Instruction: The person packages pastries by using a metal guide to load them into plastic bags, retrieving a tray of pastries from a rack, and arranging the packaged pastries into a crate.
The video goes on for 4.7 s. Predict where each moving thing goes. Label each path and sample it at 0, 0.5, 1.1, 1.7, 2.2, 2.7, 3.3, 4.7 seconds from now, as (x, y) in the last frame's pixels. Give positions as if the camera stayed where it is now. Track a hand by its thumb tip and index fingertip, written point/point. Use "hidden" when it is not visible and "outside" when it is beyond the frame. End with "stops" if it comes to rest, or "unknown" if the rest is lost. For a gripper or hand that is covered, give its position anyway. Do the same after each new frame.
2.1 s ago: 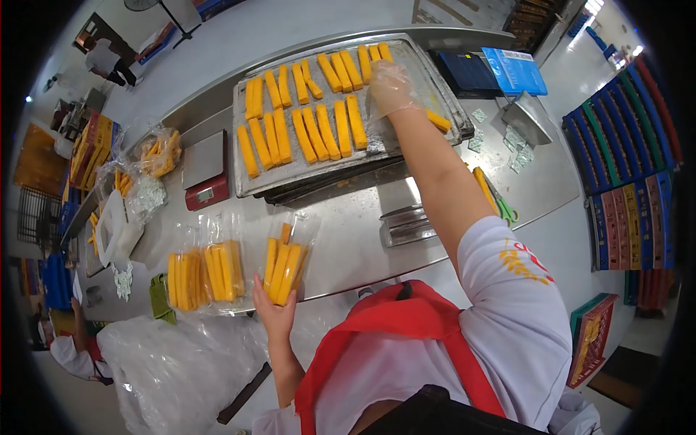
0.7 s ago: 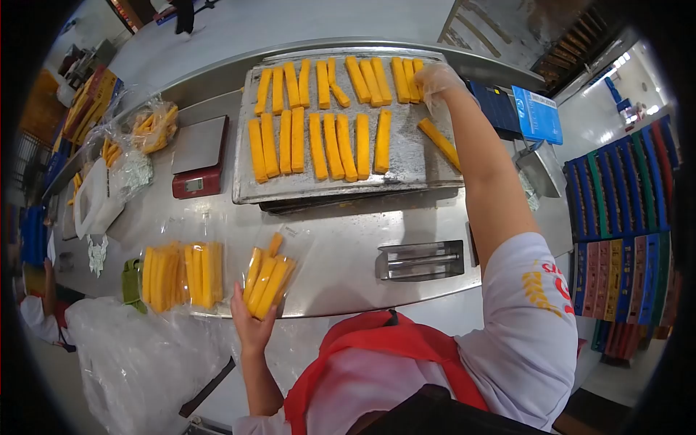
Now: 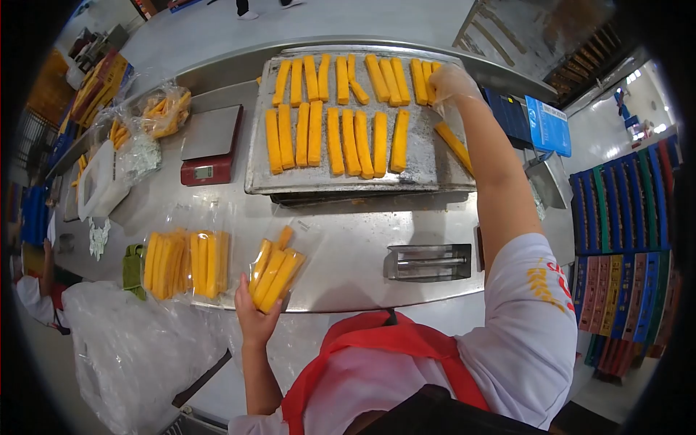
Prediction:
clear bag of yellow pastry sticks: (276, 273) (275, 272) (275, 273) (276, 274) (276, 273) (275, 274) (288, 306) (186, 289)
yellow pastry stick: (428, 82) (428, 82) (427, 76) (426, 72) (427, 75) (429, 79) (348, 301) hidden
yellow pastry stick: (437, 70) hidden hidden hidden (458, 88) stops
left hand: (277, 302)/(243, 275) (278, 302)/(242, 275) (278, 302)/(242, 275) (277, 303)/(242, 275) (279, 302)/(242, 275) (279, 302)/(238, 274) (254, 330)/(268, 289) (200, 315)/(176, 297)
right hand: (442, 97)/(440, 89) (448, 89)/(448, 77) (427, 93)/(428, 82) (432, 91)/(429, 82) (423, 82)/(425, 78) (443, 98)/(445, 94) (414, 264)/(403, 249) (289, 304)/(284, 291)

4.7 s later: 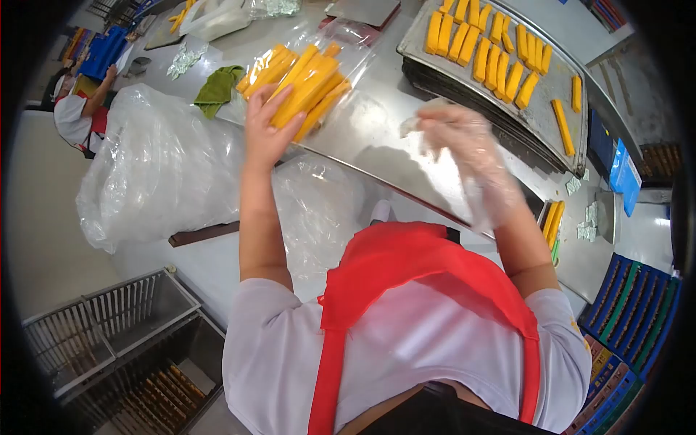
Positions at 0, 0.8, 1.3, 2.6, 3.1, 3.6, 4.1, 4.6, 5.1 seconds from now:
clear bag of yellow pastry sticks: (307, 85) (318, 83) (316, 90) (501, 430) outside outside (386, 420) (381, 411) hidden
clear bag of yellow pastry sticks: (264, 72) (279, 82) (279, 95) hidden hidden outside (396, 422) (390, 412) hidden
left hand: (302, 116)/(290, 88) (269, 65)/(287, 77) (260, 81)/(288, 82) unknown
right hand: (428, 124)/(421, 118) (335, 73)/(330, 80) (328, 92)/(331, 89) (468, 409)/outside outside outside (382, 422)/(376, 418) (375, 414)/(370, 415) (343, 354)/(342, 352)

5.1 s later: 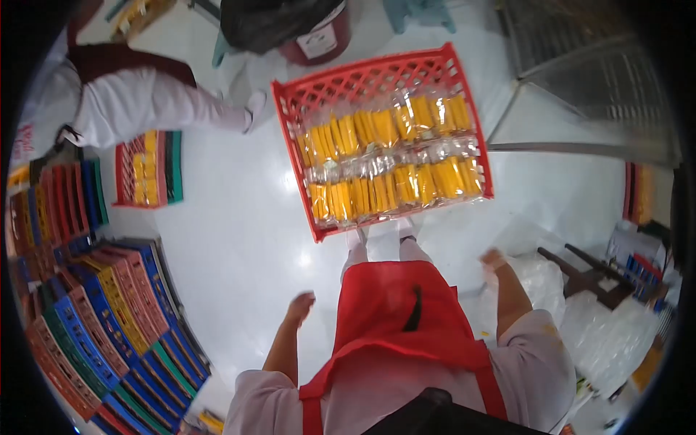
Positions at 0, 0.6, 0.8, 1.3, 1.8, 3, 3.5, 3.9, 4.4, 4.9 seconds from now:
metal loading guide with plunger: outside outside outside outside (492, 428) outside outside (493, 434) stops
left hand: (312, 298)/(312, 294) (336, 210)/(336, 203) (437, 240)/(431, 243) (466, 434)/(464, 430) (503, 429)/(503, 431) outside outside (502, 434)/outside stops
right hand: (485, 267)/(482, 260) (412, 400)/(410, 399) outside outside outside outside outside outside outside outside

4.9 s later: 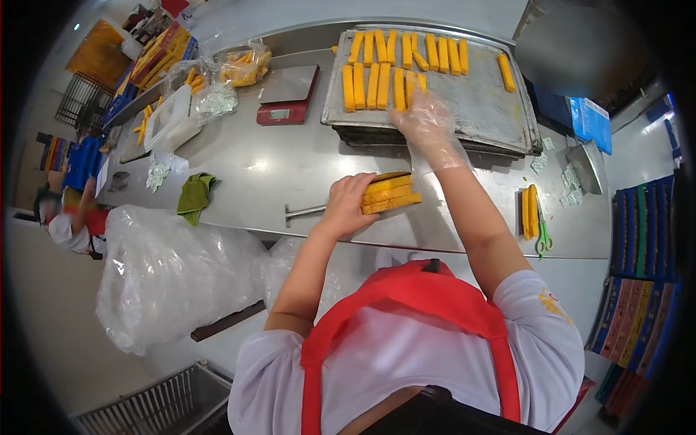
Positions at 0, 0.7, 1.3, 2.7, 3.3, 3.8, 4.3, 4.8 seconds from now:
yellow pastry stick: (506, 73) (506, 73) (506, 73) (506, 73) (506, 73) (506, 73) (504, 65) (491, 101)
bunch of yellow pastry sticks: (410, 89) (412, 81) (412, 92) (430, 90) (453, 92) (477, 94) (482, 107) (479, 102)
right hand: (400, 113)/(416, 86) (409, 98)/(416, 72) (424, 117)/(430, 93) (430, 101)/(433, 92) (459, 118)/(456, 103) (473, 109)/(482, 102) (505, 76)/(510, 73) (475, 123)/(488, 119)

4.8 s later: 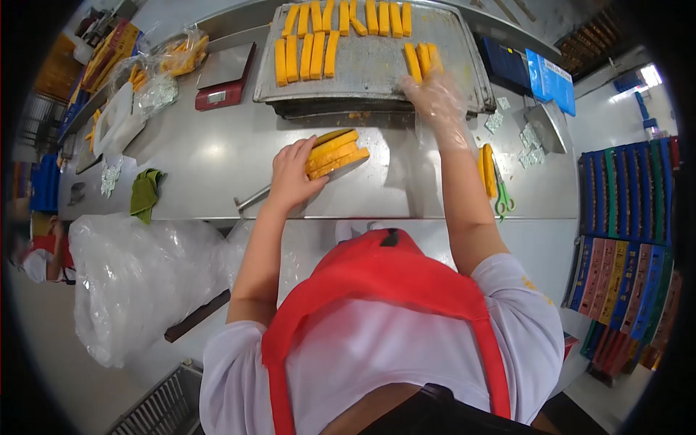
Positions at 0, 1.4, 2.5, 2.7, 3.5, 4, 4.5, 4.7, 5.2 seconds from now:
metal loading guide with plunger: (329, 154) (327, 179) (332, 175) (331, 175) (318, 180) stops
bunch of yellow pastry sticks: (423, 62) (357, 167) (340, 172) (338, 173) (325, 179) stops
bunch of yellow pastry sticks: (318, 55) (318, 55) (318, 55) (318, 55) (318, 55) (314, 53) (327, 50) (353, 54) (351, 54)
left hand: (323, 179)/(315, 137) (319, 200)/(316, 144) (315, 181)/(318, 172) (316, 183)/(318, 174) (273, 281)/(263, 276) (268, 248)/(264, 242) (263, 243)/(259, 233) (261, 236)/(257, 226) (266, 236)/(262, 226)
right hand: (417, 82)/(432, 78) (385, 166)/(376, 159) (368, 195)/(353, 190) (363, 202)/(348, 190) (352, 174)/(362, 147) (309, 79)/(330, 40) (341, 71)/(337, 46) (374, 69)/(369, 53) (367, 78)/(365, 71)

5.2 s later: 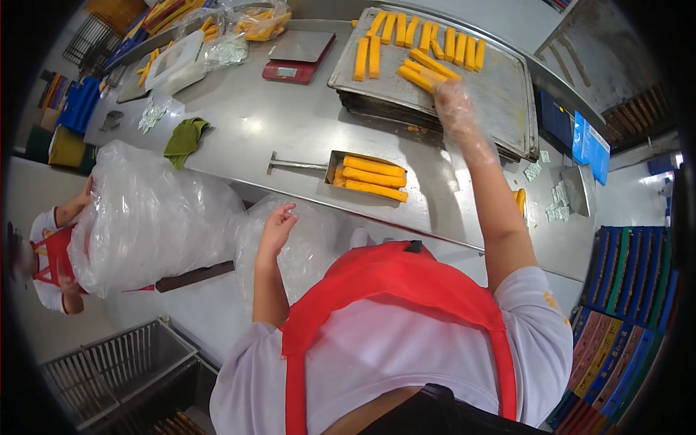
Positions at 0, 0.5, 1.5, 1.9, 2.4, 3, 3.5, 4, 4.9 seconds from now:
metal loading guide with plunger: (364, 176) (364, 176) (364, 176) (364, 176) (364, 176) (373, 183) (396, 182) (393, 180) (386, 183)
bunch of yellow pastry sticks: (426, 72) (421, 75) (449, 92) (405, 162) (409, 159) (385, 182) (403, 179) (397, 175) (391, 177)
left hand: (297, 216)/(295, 206) (285, 236)/(281, 223) (286, 173)/(276, 147) (300, 168)/(294, 145) (298, 185)/(290, 166) (370, 177)/(368, 154) (385, 182)/(386, 161) (381, 175)/(381, 160) (346, 204)/(342, 195)
right hand: (436, 98)/(436, 91) (434, 93)/(437, 67) (452, 115)/(467, 86) (416, 186)/(425, 153) (420, 184)/(430, 154) (404, 204)/(399, 172) (426, 189)/(437, 164) (409, 179)/(422, 156) (533, 165)/(535, 161)

